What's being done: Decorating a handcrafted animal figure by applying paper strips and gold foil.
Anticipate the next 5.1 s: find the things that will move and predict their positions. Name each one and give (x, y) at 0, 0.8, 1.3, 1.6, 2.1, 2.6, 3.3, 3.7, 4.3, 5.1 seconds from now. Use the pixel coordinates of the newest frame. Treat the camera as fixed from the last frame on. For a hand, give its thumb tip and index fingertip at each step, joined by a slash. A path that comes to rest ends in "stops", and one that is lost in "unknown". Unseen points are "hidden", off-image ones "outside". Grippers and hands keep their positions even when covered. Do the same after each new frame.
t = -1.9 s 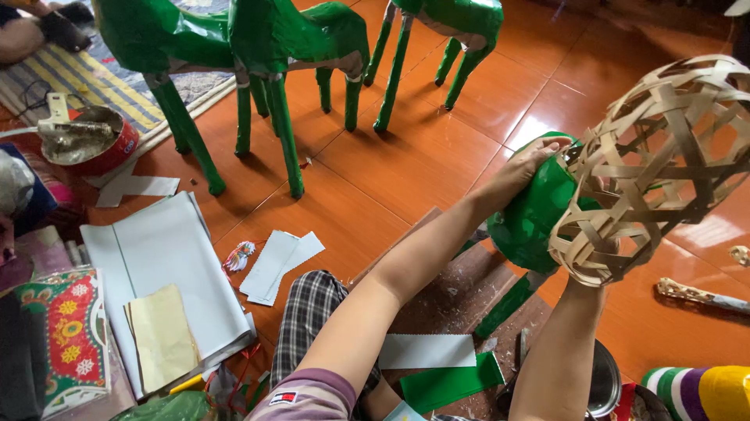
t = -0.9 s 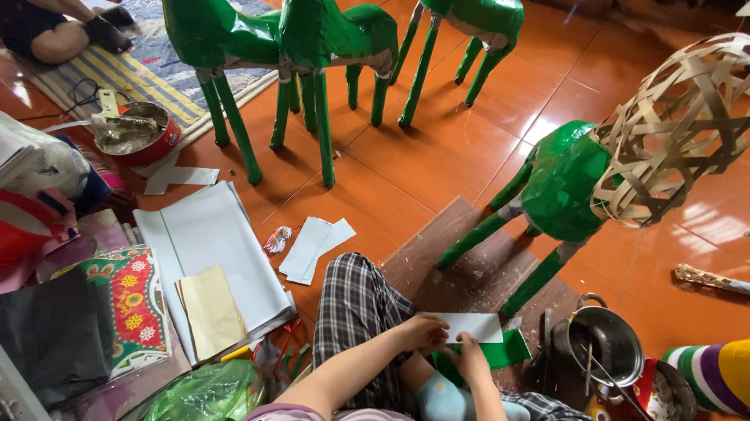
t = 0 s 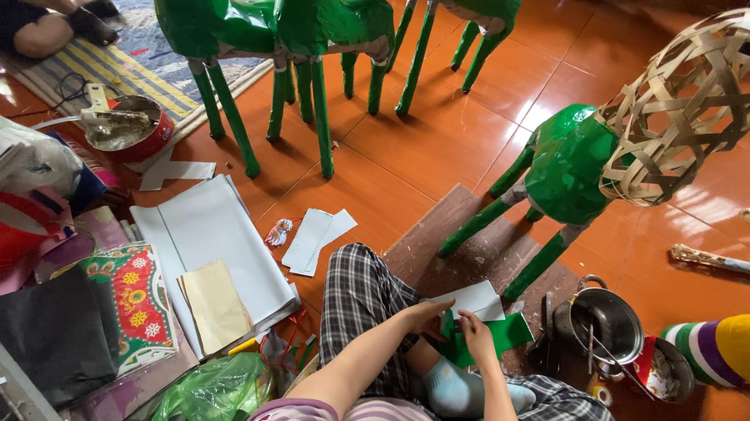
thin wooden glue stick: (591, 349) (594, 345) (587, 337) (599, 343) (588, 326) (603, 349) (605, 340) (618, 342) (607, 394) (493, 332)
green paper strip with white back: (466, 303) (465, 302) (470, 298) (473, 299) (478, 293) (457, 288) (463, 294) (462, 296) (458, 284) (472, 290)
left hand: (456, 300)/(447, 308) (451, 317)/(448, 317) (446, 316)/(448, 314) (451, 322)/(451, 315) (461, 294)/(466, 295) (450, 311)/(444, 297) (433, 301)/(435, 293) (435, 300)/(439, 300) (437, 294)/(442, 294) (460, 311)/(454, 303)
right hand: (463, 318)/(457, 312) (602, 371)/(602, 358) (594, 368)/(594, 366) (587, 377)/(594, 370) (579, 364)/(577, 352) (591, 357)/(594, 352) (592, 374)/(595, 366) (608, 379)/(604, 374) (614, 384)/(610, 377) (501, 368)/(495, 373)

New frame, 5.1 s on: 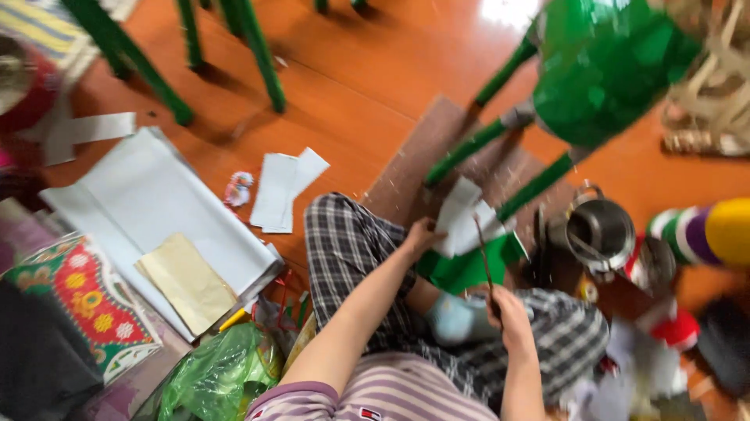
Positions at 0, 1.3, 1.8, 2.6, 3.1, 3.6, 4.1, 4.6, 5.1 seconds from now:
thin wooden glue stick: (484, 257) (449, 277) (481, 216) (456, 214) (505, 260) (560, 247) (567, 265) (566, 262) (563, 278)
green paper strip with white back: (457, 208) (454, 213) (454, 224) (439, 224) (438, 214) (435, 215) (437, 216) (440, 222) (475, 240)
left hand: (447, 233)/(439, 225) (443, 228)/(435, 228) (439, 255)/(441, 232) (428, 238)/(423, 233) (414, 239)/(426, 235) (408, 241)/(426, 235) (408, 245)/(428, 237) (434, 231)/(430, 228) (471, 243)/(474, 235)
right hand: (493, 289)/(487, 294) (460, 312)/(454, 296) (478, 246)/(475, 233) (455, 243)/(455, 226) (511, 277)/(513, 250) (540, 265)/(555, 257) (566, 281)/(580, 272) (562, 279)/(580, 273) (486, 258)/(490, 252)

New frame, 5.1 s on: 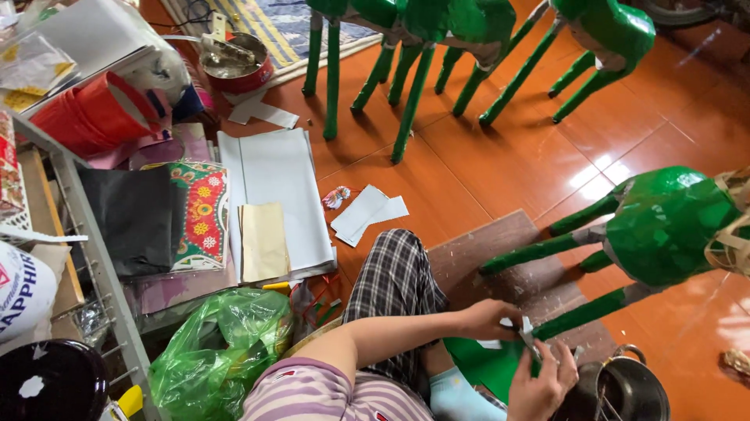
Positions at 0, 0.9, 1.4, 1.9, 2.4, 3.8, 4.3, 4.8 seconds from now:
green paper strip with white back: (524, 332) (535, 370) (550, 351) (555, 342) (614, 312) (749, 214) (744, 214) (747, 220)
left hand: (517, 337)/(522, 332) (495, 349)/(504, 334) (495, 304)/(498, 294) (497, 290)/(504, 280) (551, 258)/(552, 251) (727, 174)/(727, 181) (742, 167)/(729, 186) (727, 161)/(711, 175)

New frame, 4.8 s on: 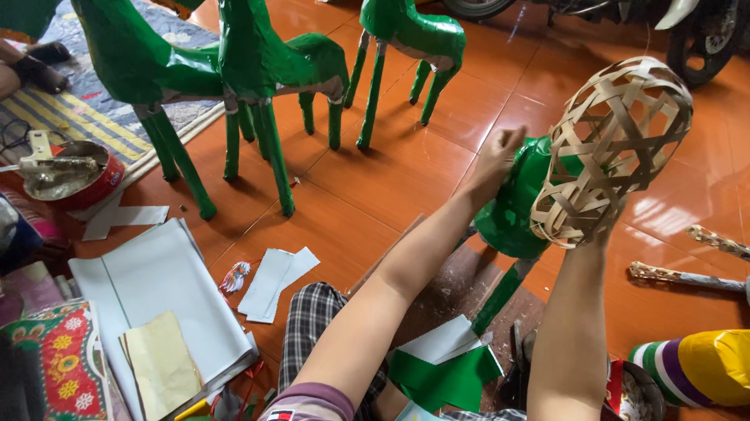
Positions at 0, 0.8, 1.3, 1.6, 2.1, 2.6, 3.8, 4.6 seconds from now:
green paper strip with white back: hidden (424, 375) (418, 375) (414, 374) (417, 375) (419, 375) (435, 355) (417, 339)
left hand: (525, 129)/(525, 142) (412, 349)/(414, 353) (412, 352)/(416, 357) (411, 351)/(415, 356) (414, 351)/(417, 354) (415, 353)/(418, 357) (408, 322)/(423, 335) (413, 350)/(412, 342)
right hand: (618, 202)/(619, 198) (435, 370)/(437, 369) (426, 380)/(434, 382) (422, 386)/(431, 380) (424, 378)/(436, 376) (432, 379)/(439, 379) (439, 365)/(443, 365) (500, 359)/(505, 355)

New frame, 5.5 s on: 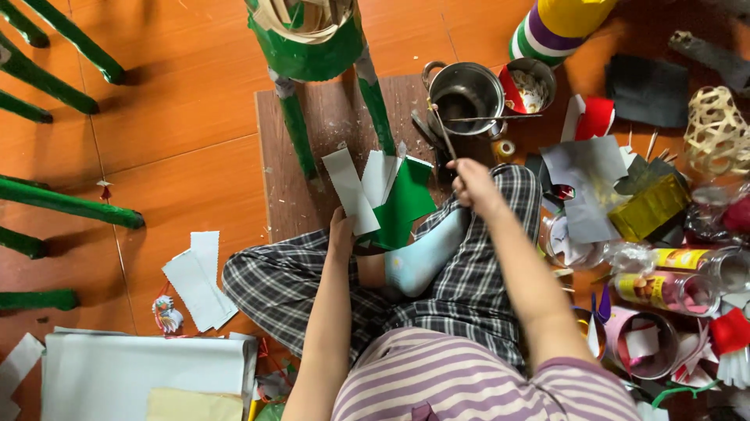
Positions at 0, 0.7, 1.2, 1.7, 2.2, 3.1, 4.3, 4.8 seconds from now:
thin wooden glue stick: (445, 134) (367, 188) (355, 175) (390, 230) (379, 191) (358, 168) (477, 128) (477, 128)
green paper strip with white back: (350, 191) (342, 186) (339, 184) (348, 184) (342, 183) (341, 180) (370, 191) (330, 201)
left hand: (357, 213)/(345, 203) (352, 215)/(342, 200) (355, 211)/(345, 205) (358, 208)/(360, 208) (352, 203)/(350, 205) (354, 205)/(349, 205) (364, 216)/(374, 216) (345, 223)/(336, 193)
right hand: (460, 162)/(451, 160) (394, 212)/(390, 200) (385, 208)/(370, 189) (415, 255)/(404, 243) (409, 217)/(399, 206) (385, 196)/(373, 178) (383, 212)/(372, 208) (346, 223)/(346, 199)

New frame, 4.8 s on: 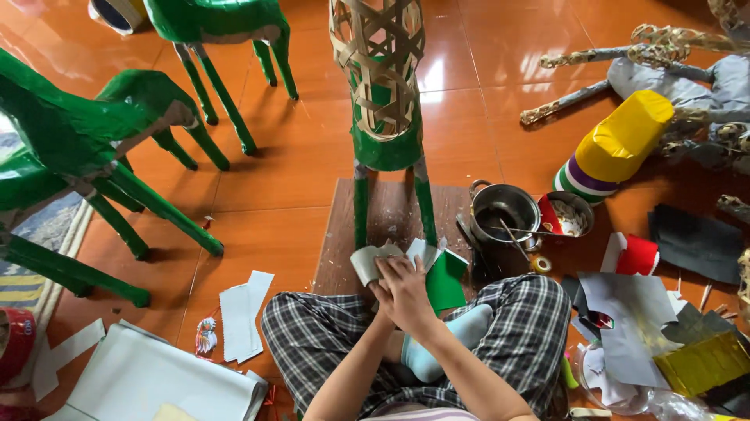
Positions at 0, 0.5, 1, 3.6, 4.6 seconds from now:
green animal figure with woven bamboo head: (384, 111) (384, 111) (389, 119) (401, 183) (401, 252)
green paper strip with white back: (373, 261) (400, 200) (423, 85) (380, 310) (446, 320)
left hand: (380, 283)/(379, 258) (389, 183)/(390, 189) (362, 75)/(380, 83) (392, 317)/(400, 298) (376, 312)/(383, 315)
right hand: (381, 280)/(386, 260) (389, 222)/(395, 221) (435, 78)/(420, 82) (455, 308)/(433, 302) (431, 329)/(433, 306)

